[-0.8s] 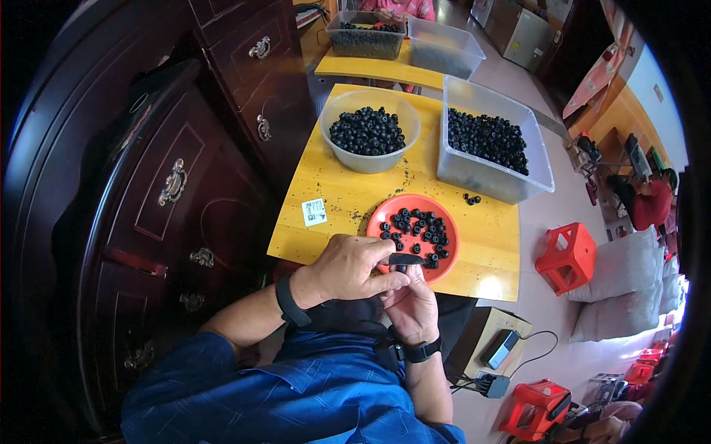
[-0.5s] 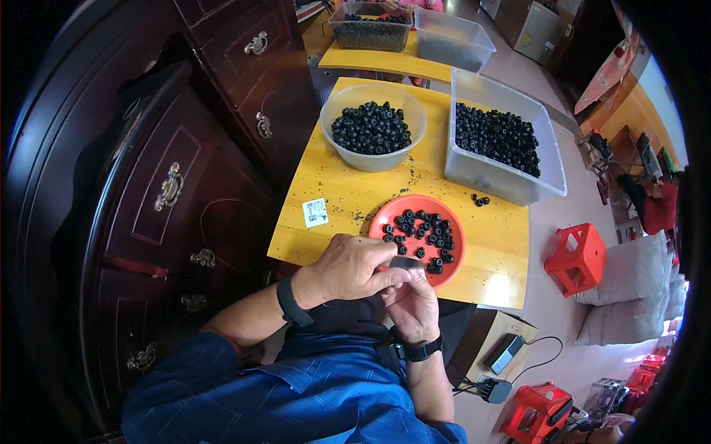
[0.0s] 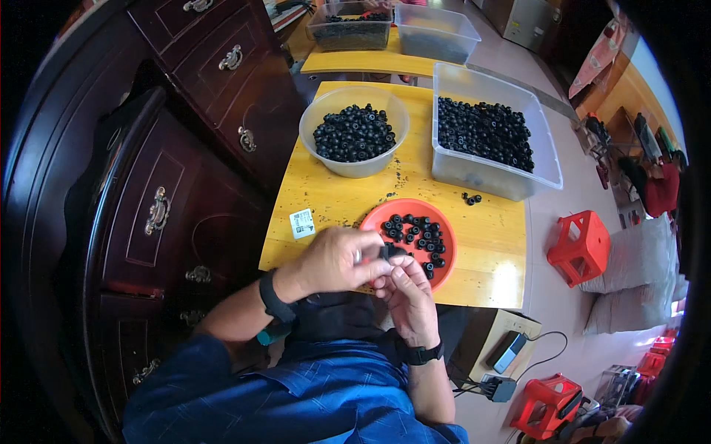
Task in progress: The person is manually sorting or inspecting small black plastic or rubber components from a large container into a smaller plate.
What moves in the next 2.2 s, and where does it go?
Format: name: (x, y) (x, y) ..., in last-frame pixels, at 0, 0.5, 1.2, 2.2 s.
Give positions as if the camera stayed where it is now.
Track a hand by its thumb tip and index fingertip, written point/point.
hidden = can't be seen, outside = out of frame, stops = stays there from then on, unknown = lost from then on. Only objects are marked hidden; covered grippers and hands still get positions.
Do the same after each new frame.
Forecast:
small knife with dark blade: (372, 253) (350, 172) (283, 237) (267, 265)
left hand: (384, 263)/(373, 252) (356, 188)/(348, 173) (290, 252)/(282, 251) (276, 281)/(271, 280)
right hand: (398, 271)/(395, 262) (386, 276)/(397, 250) (376, 281)/(389, 266) (379, 268)/(391, 263)

